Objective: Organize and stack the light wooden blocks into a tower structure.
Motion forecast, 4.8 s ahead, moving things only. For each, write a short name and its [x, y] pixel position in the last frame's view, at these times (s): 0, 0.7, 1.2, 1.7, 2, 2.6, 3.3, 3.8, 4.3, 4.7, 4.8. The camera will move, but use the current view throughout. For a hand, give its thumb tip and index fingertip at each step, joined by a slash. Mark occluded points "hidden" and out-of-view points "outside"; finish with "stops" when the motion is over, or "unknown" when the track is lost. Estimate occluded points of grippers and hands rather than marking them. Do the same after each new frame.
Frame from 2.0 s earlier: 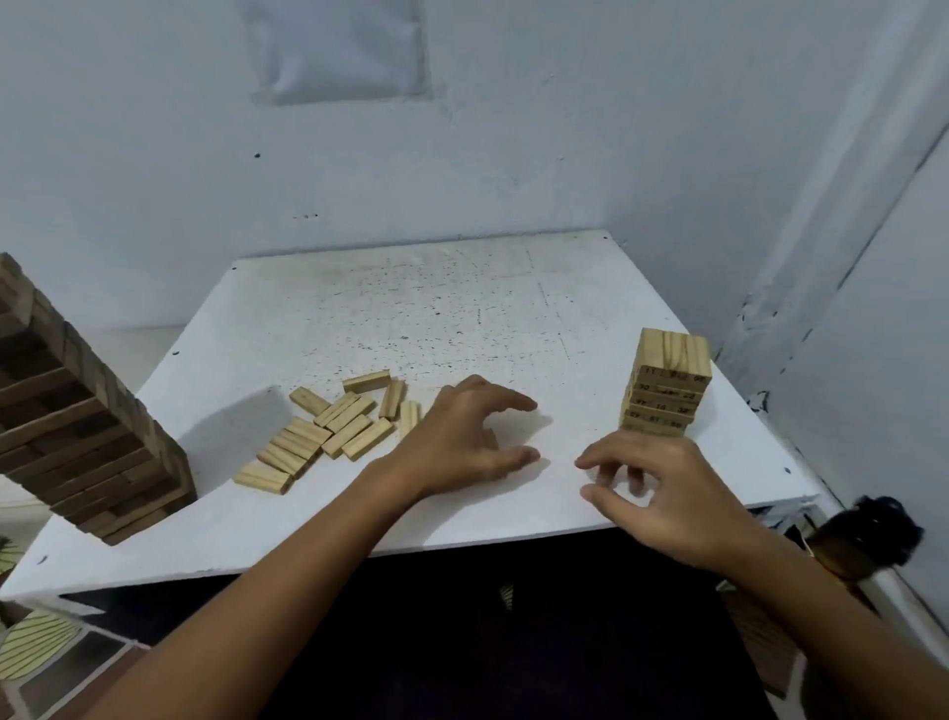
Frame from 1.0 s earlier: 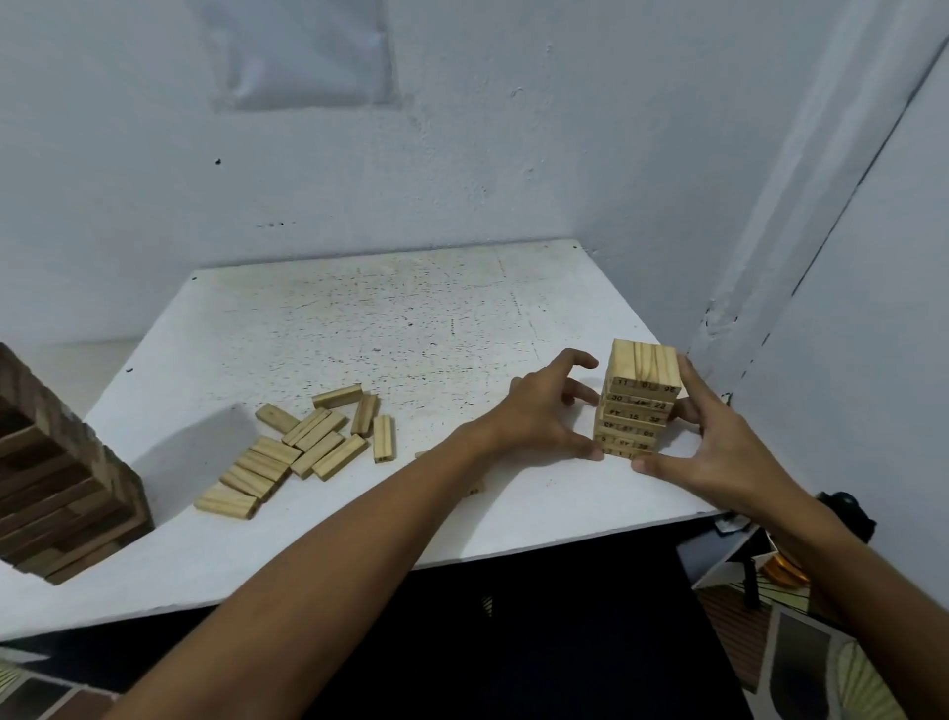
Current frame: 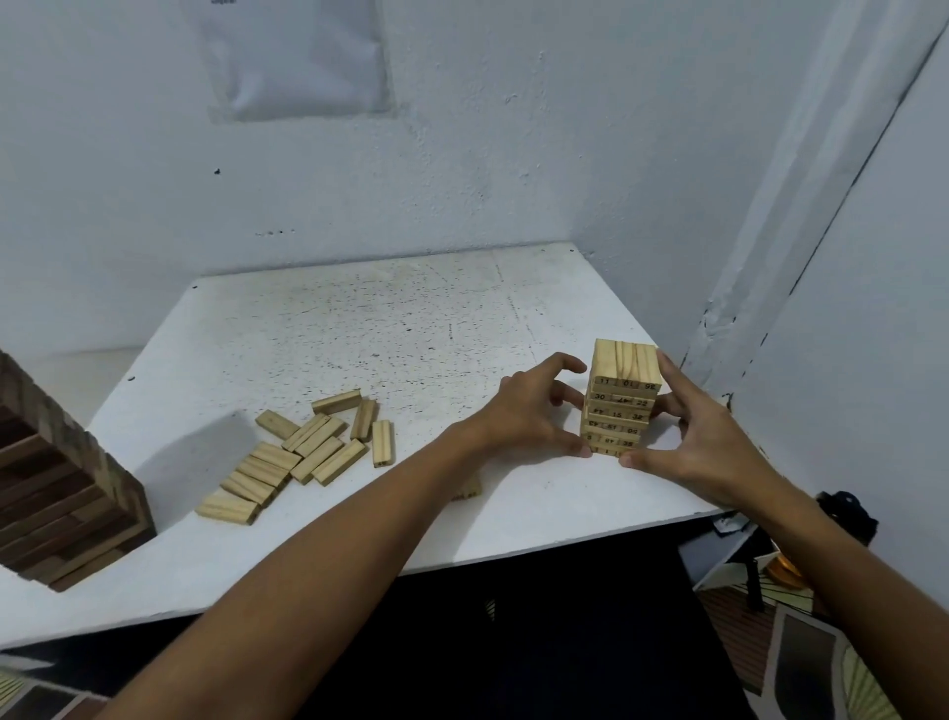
small light wooden block tower: [620, 399] [538, 373] [463, 348] [440, 344] stops
row of three light wooden blocks: [467, 487] [467, 487] [467, 487] [467, 487] [467, 487] [456, 473] [441, 460] stops
left hand: [588, 452]/[582, 375] [517, 426]/[508, 351] [457, 394]/[438, 332] [445, 390]/[419, 328] [447, 391]/[415, 325] [456, 509]/[446, 452] [460, 494]/[449, 414] [418, 412]/[412, 367] [444, 436]/[421, 372] [434, 488]/[423, 406] [434, 486]/[424, 407]
right hand: [616, 459]/[652, 344] [542, 428]/[563, 324] [470, 400]/[483, 304] [453, 392]/[464, 298] [452, 394]/[468, 299] [470, 490]/[440, 442] [464, 464]/[449, 459] [475, 386]/[475, 364] [457, 424]/[461, 367] [463, 482]/[450, 386] [461, 482]/[448, 390]

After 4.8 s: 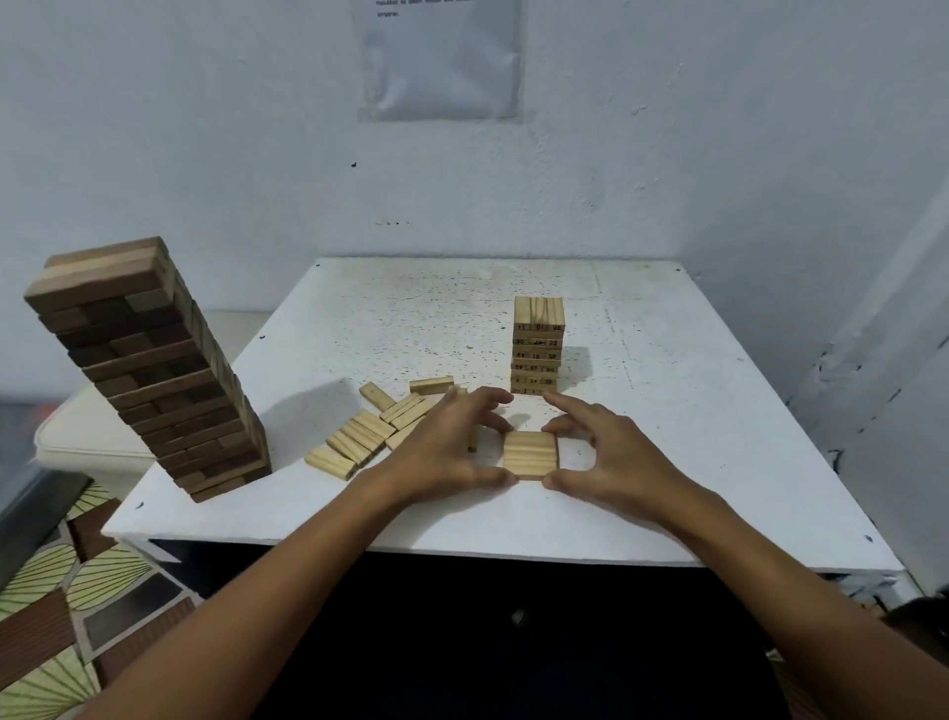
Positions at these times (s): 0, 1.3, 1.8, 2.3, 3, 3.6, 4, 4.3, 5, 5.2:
row of three light wooden blocks: [529, 454] [539, 302] stops
row of three light wooden blocks: hidden hidden hidden [444, 435] [499, 456] [503, 455] [505, 458] [511, 455] [513, 452] [524, 457]
left hand: [516, 479]/[514, 402] [529, 322]/[518, 273] [453, 383]/[450, 349] [428, 459]/[437, 454] [491, 476]/[498, 449] [503, 482]/[509, 397] [527, 496]/[513, 413] [550, 497]/[515, 411] [523, 478]/[536, 396] [528, 444]/[517, 389]
right hand: [541, 480]/[540, 390] [552, 322]/[550, 264] [497, 379]/[484, 364] [463, 424]/[447, 418] [506, 473]/[495, 456] [509, 482]/[508, 440] [542, 458]/[511, 434] [539, 455]/[516, 442] [523, 470]/[522, 464] [531, 422]/[521, 409]

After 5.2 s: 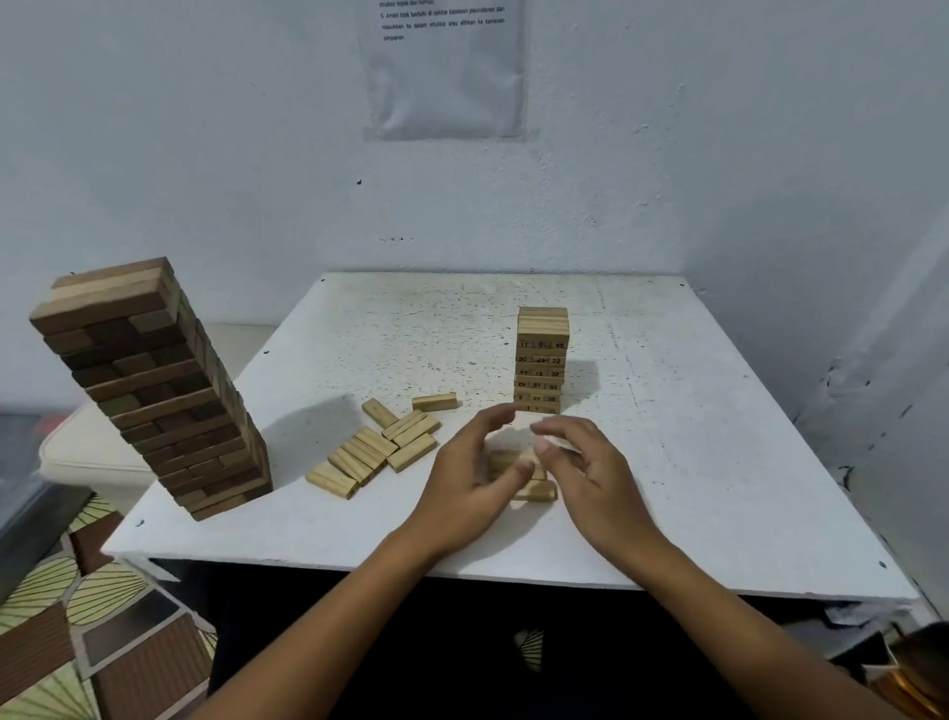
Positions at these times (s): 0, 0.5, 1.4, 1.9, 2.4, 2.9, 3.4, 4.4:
row of three light wooden blocks: [526, 478] [528, 477] [523, 476] [520, 473] [525, 481] [530, 480] [530, 478] [546, 309]
left hand: [531, 464]/[520, 407] [504, 427]/[506, 397] [509, 461]/[497, 403] [509, 494]/[509, 419] [535, 522]/[514, 456] [536, 511]/[526, 426] [532, 508]/[527, 425] [540, 335]/[529, 273]
right hand: [533, 442]/[524, 429] [538, 422]/[523, 395] [546, 449]/[543, 403] [534, 497]/[529, 413] [553, 474]/[537, 423] [553, 510]/[532, 431] [546, 502]/[534, 420] [549, 336]/[548, 263]

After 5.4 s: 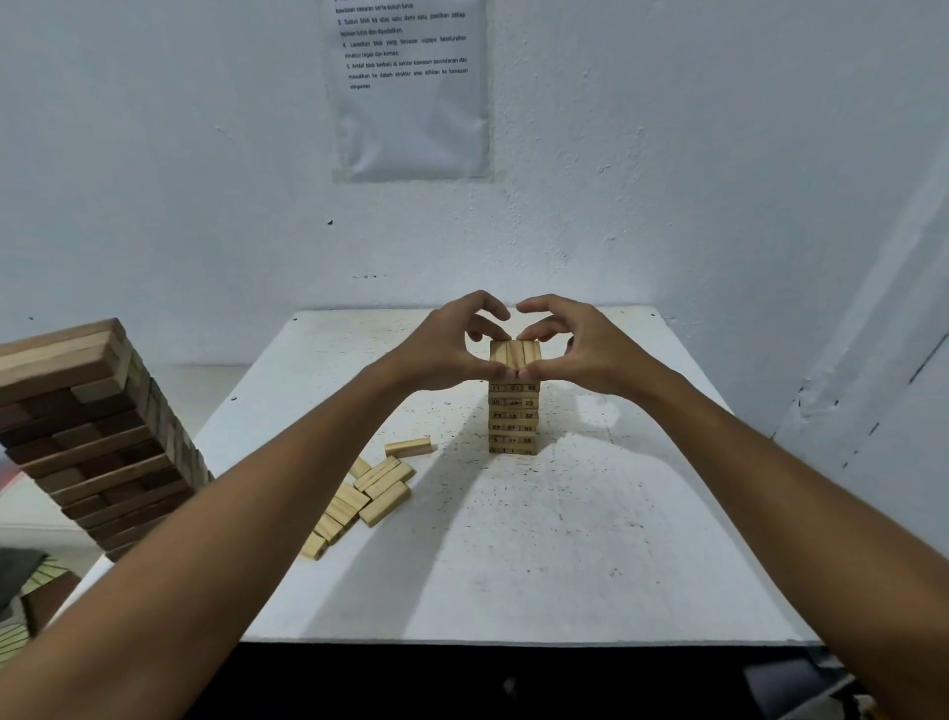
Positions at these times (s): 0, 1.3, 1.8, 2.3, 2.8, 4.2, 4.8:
row of three light wooden blocks: hidden hidden hidden hidden hidden [374, 502] [457, 550]
left hand: [509, 376]/[503, 322] [508, 378]/[507, 329] [500, 391]/[503, 325] [503, 387]/[503, 323] [498, 362]/[488, 313] [368, 539]/[376, 525] [427, 575]/[435, 563]
right hand: [521, 376]/[518, 311] [520, 378]/[517, 316] [529, 387]/[529, 306] [527, 386]/[530, 304] [525, 348]/[530, 288] [388, 508]/[379, 466] [475, 569]/[461, 561]

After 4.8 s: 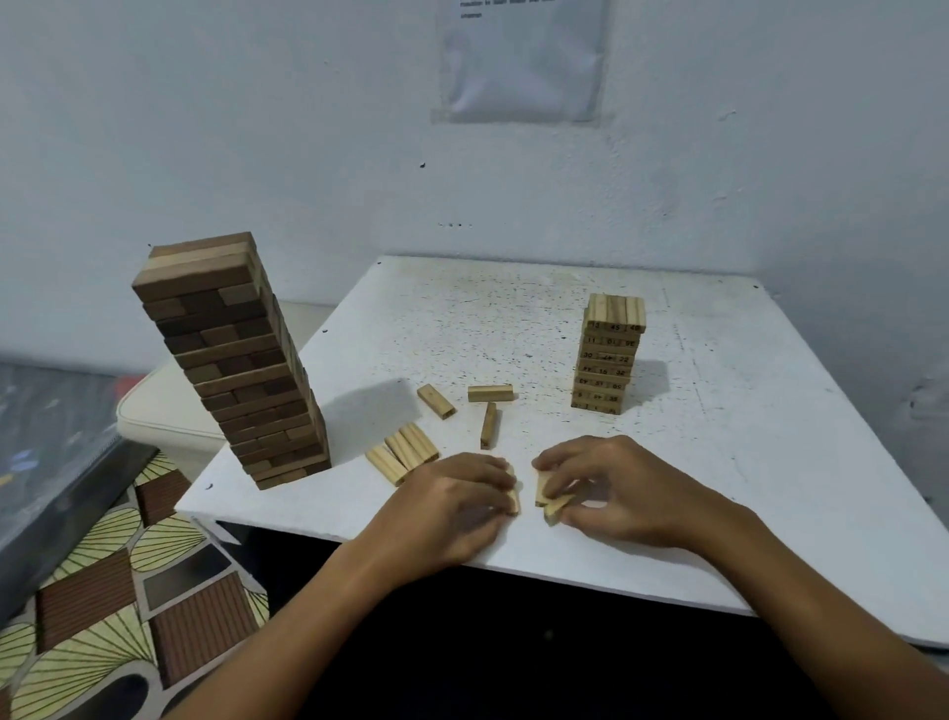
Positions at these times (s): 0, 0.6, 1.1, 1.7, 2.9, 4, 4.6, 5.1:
row of three light wooden blocks: [540, 491] [569, 484] [574, 484] [575, 480] [587, 485] [579, 482] [580, 484] [614, 352]
left hand: [510, 510]/[517, 500] [546, 507]/[559, 485] [572, 508]/[577, 490] [578, 508]/[587, 447] [581, 426]/[574, 393] [566, 506]/[565, 435] [566, 508]/[568, 437] [589, 378]/[583, 316]
right hand: [557, 511]/[543, 502] [592, 484]/[597, 469] [609, 512]/[589, 474] [592, 496]/[582, 486] [597, 421]/[612, 386] [597, 513]/[602, 405] [594, 513]/[597, 413] [630, 387]/[643, 307]

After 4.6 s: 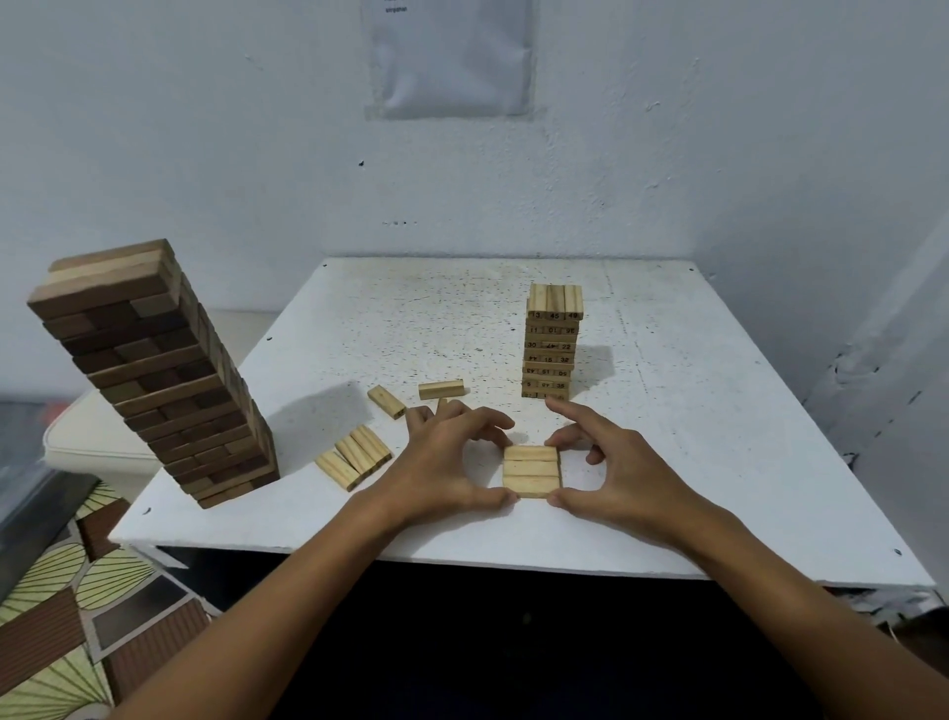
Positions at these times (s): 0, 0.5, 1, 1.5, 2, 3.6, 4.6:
row of three light wooden blocks: [531, 471] [551, 339] [559, 284] stops
left hand: [517, 496]/[517, 426] [529, 367]/[519, 306] [540, 308]/[529, 259] [533, 309]/[527, 263] [538, 308]/[534, 266] [523, 251]/[518, 251] [406, 420]/[407, 427]
right hand: [546, 498]/[543, 400] [566, 372]/[573, 294] [572, 306]/[578, 244] [568, 311]/[570, 248] [568, 310]/[570, 248] [586, 253]/[585, 248] [425, 425]/[422, 402]

